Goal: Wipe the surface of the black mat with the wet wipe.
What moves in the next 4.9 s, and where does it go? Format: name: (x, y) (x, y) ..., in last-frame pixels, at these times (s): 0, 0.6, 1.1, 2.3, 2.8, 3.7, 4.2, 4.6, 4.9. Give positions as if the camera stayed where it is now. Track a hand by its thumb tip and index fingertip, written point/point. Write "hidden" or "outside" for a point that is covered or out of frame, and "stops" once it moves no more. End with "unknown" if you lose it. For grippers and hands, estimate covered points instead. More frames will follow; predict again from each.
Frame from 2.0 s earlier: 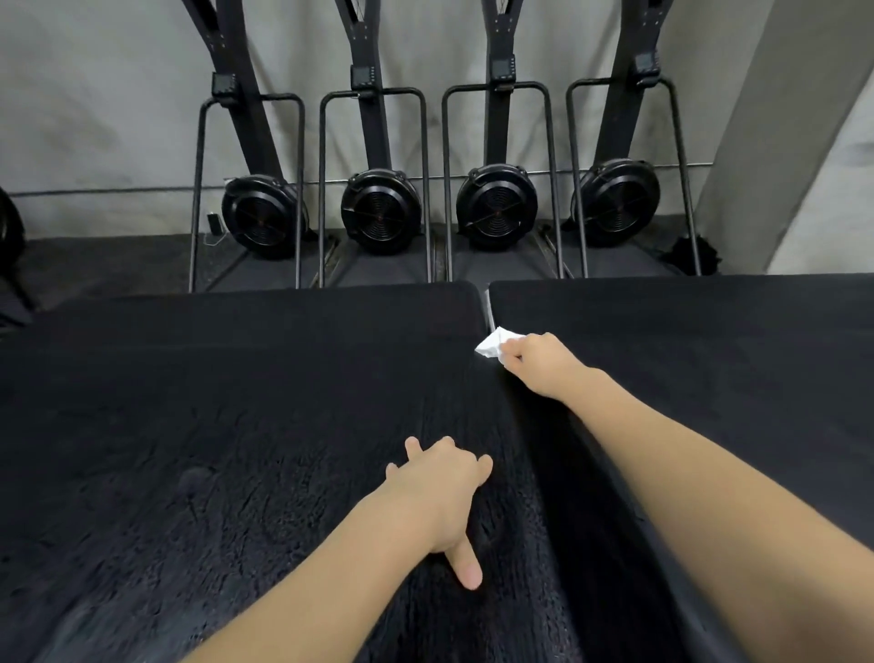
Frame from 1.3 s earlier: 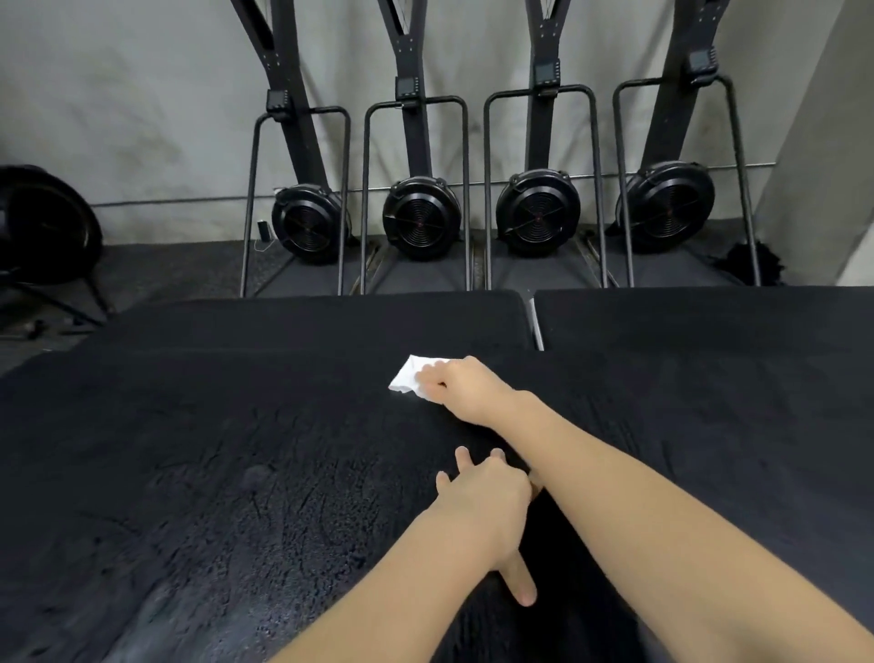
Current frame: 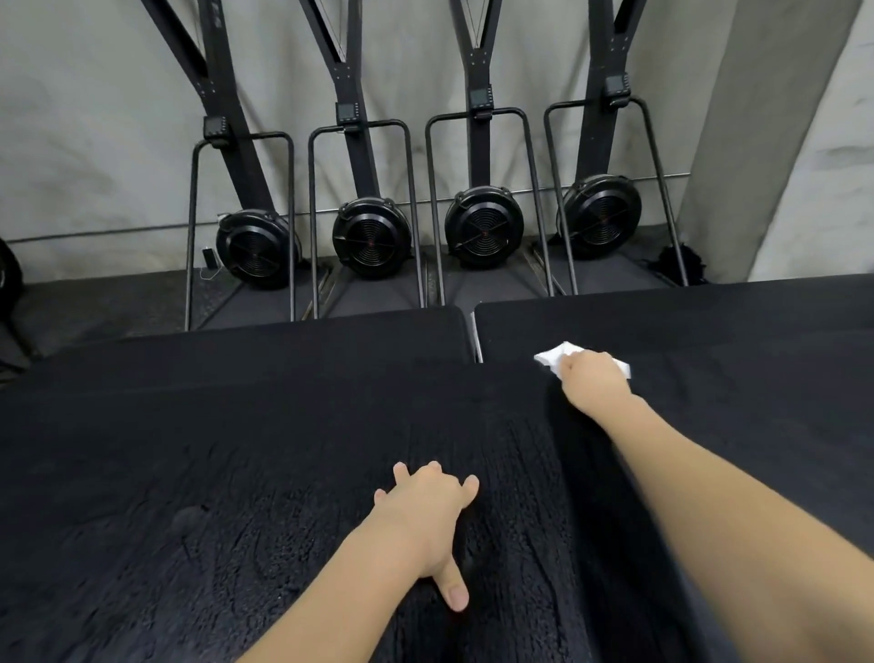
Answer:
white wet wipe: (564, 360) (591, 373) (569, 411) (635, 470) (532, 556) (692, 576) (654, 642) (695, 662) outside
left hand: (454, 606)/(467, 471) (454, 605)/(469, 468) (454, 605)/(471, 467) (465, 594)/(477, 467) (462, 595)/(472, 472) outside/(508, 563) outside/(511, 561) outside/(505, 562) outside/(505, 563)
right hand: (579, 371)/(567, 367) (614, 388)/(598, 383) (573, 424)/(564, 437) (637, 479)/(644, 492) (553, 575)/(553, 583) (729, 607)/(750, 643) outside outside outside

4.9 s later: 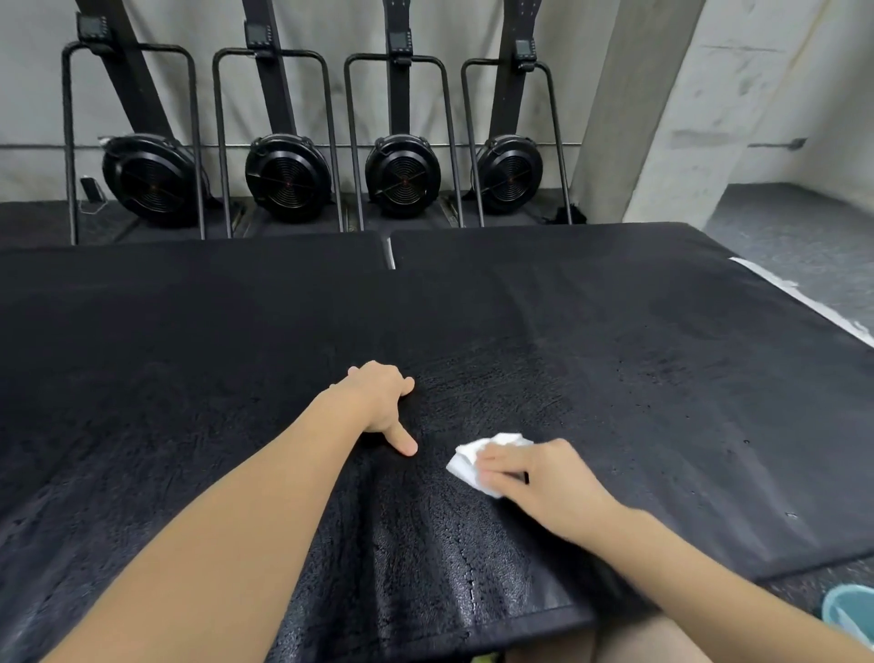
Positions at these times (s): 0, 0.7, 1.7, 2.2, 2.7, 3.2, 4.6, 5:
white wet wipe: (479, 461) (493, 462) (521, 580) (545, 591) (641, 594) (432, 625) (374, 643) (502, 615)
left hand: (415, 456)/(405, 380) (415, 447)/(409, 372) (416, 446)/(407, 390) (420, 449)/(446, 440) (486, 573)/(480, 520) (468, 561)/(462, 552) (361, 609)/(377, 569) outside/(490, 557)
right hand: (480, 475)/(505, 494) (486, 477)/(487, 482) (511, 603)/(518, 612) (544, 613)/(566, 635) (654, 624)/(634, 595) (480, 649)/(449, 629) outside/(374, 627) (513, 653)/(514, 581)

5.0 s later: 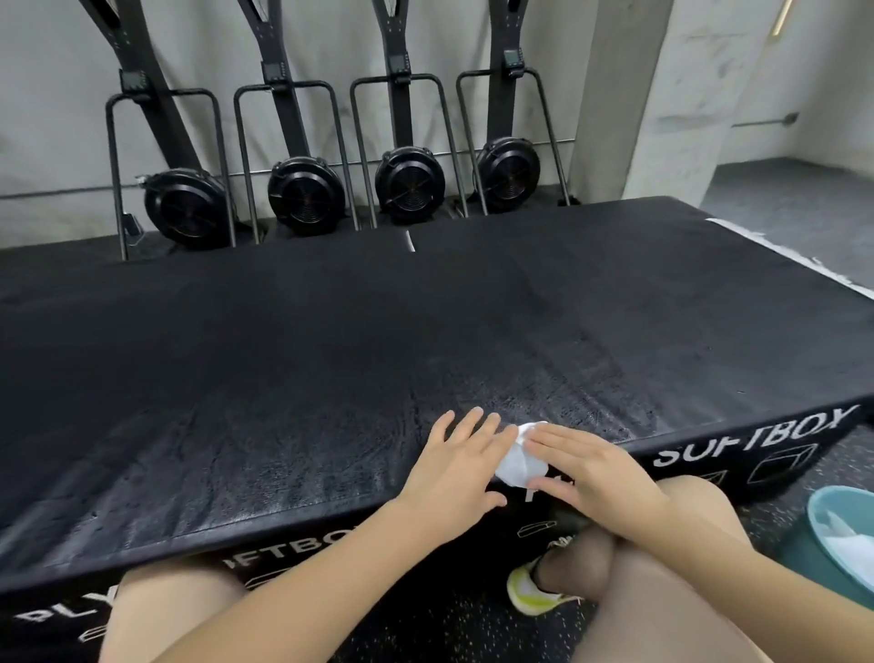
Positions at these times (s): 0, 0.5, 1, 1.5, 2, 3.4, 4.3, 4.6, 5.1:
white wet wipe: (522, 459) (526, 413) (468, 317) (413, 357) (398, 410) (248, 485) (427, 375) (433, 327) (415, 255)
large black mat: (430, 349) (446, 336) (421, 289) (388, 304) (373, 338) (267, 371) (386, 403) stops
left hand: (504, 487)/(509, 416) (470, 466)/(497, 416) (411, 312)/(474, 261) (349, 364)/(404, 323) (373, 459)/(380, 377) (200, 550)/(189, 454) (387, 404)/(438, 387) (401, 346)/(442, 324) (384, 270)/(426, 257)
right hand: (531, 481)/(529, 438) (549, 422)/(524, 396) (505, 318)/(478, 281) (452, 359)/(419, 328) (409, 409)/(391, 392) (237, 542)/(262, 476) (480, 320)/(475, 315) (475, 291)/(470, 274) (474, 299)/(464, 276)

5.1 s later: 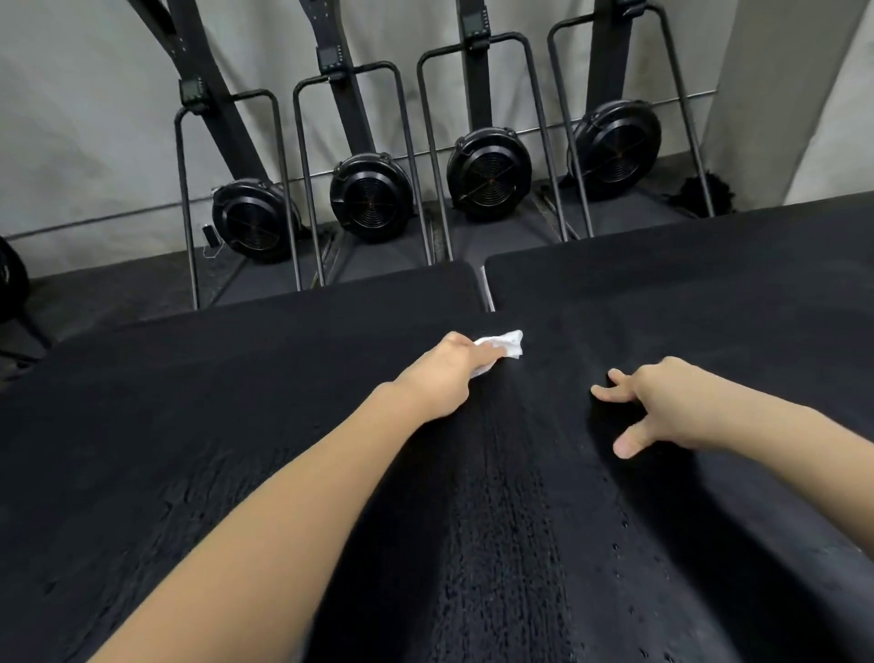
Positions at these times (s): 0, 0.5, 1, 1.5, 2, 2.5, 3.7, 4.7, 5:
white wet wipe: (496, 349) (505, 325) (515, 327) (510, 313) (543, 381) (553, 402) (546, 424) (596, 528) (593, 598)
left hand: (439, 379)/(515, 351) (491, 335)/(512, 324) (496, 338)/(511, 352) (484, 330)/(507, 326) (520, 385)/(532, 401) (548, 404)/(537, 422) (510, 425)/(565, 422) (560, 535)/(611, 536) (552, 596)/(599, 596)
right hand: (613, 449)/(587, 383) (610, 454)/(586, 386) (609, 450)/(585, 383) (608, 454)/(587, 387) (608, 456)/(586, 387) (608, 456)/(586, 387) (605, 449)/(586, 380) (619, 466)/(600, 427) outside/(633, 591)

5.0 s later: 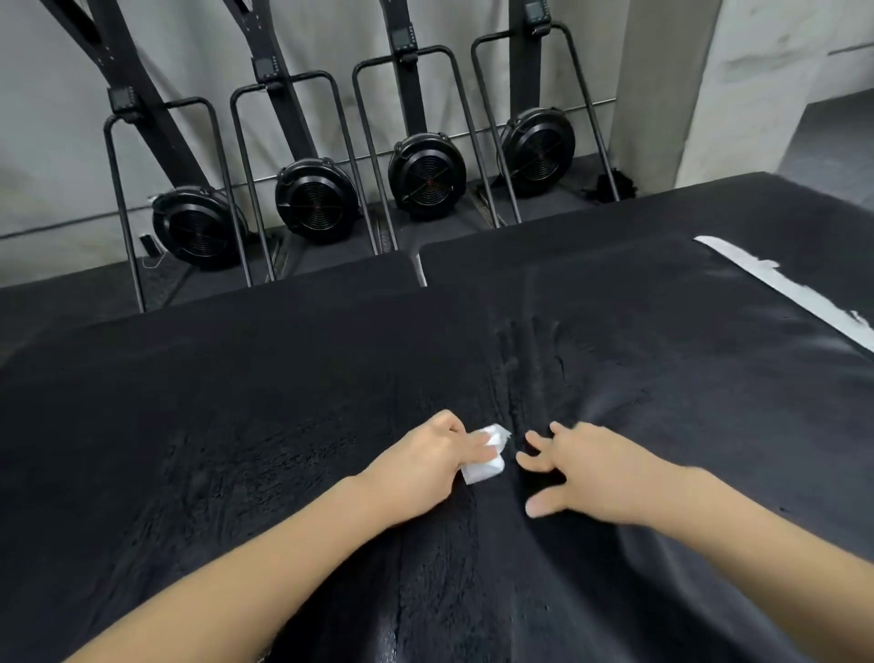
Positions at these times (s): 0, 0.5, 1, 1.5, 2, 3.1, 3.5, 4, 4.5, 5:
white wet wipe: (485, 454) (503, 505) (529, 577) (519, 550) (542, 624) outside outside (534, 489) (543, 478) (559, 536)
left hand: (459, 456)/(489, 453) (464, 505)/(515, 509) (473, 599)/(558, 576) (469, 583)/(533, 545) (501, 655)/(556, 613) outside outside (519, 514)/(525, 496) (540, 496)/(531, 472) (551, 573)/(538, 521)
right hand: (522, 506)/(509, 446) (523, 531)/(513, 458) (545, 571)/(520, 461) (572, 651)/(549, 524) (587, 650)/(550, 525) (589, 638)/(552, 526) (601, 636)/(561, 546) (577, 475)/(561, 433) (558, 455)/(545, 417) (591, 532)/(571, 469)

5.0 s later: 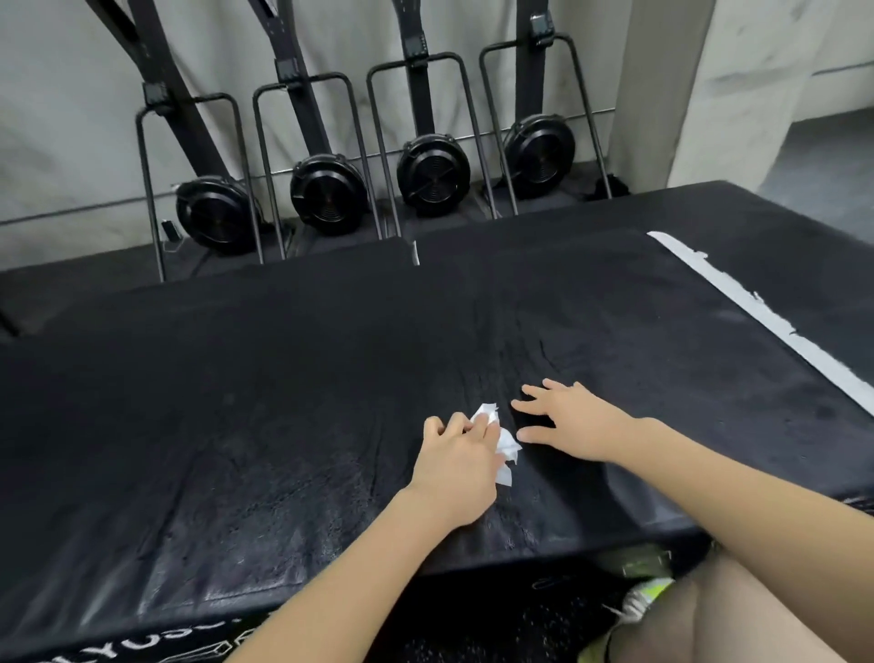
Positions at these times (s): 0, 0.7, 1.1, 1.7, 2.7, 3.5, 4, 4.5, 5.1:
white wet wipe: (497, 440) (462, 306) (449, 272) (444, 283) (480, 291) (477, 326) (492, 364) (510, 388) (544, 471)
left hand: (488, 462)/(484, 432) (458, 313)/(456, 300) (443, 280)/(441, 272) (437, 282)/(447, 269) (476, 292)/(486, 284) (467, 329)/(485, 316) (483, 368)/(500, 354) (500, 394)/(522, 374) (536, 483)/(555, 452)
right hand: (519, 435)/(513, 398) (486, 346)/(484, 310) (482, 346)/(483, 312) (482, 346)/(482, 312) (481, 346)/(480, 312) (513, 363)/(507, 318) (526, 369)/(507, 316) (523, 371)/(511, 319) (567, 465)/(544, 404)

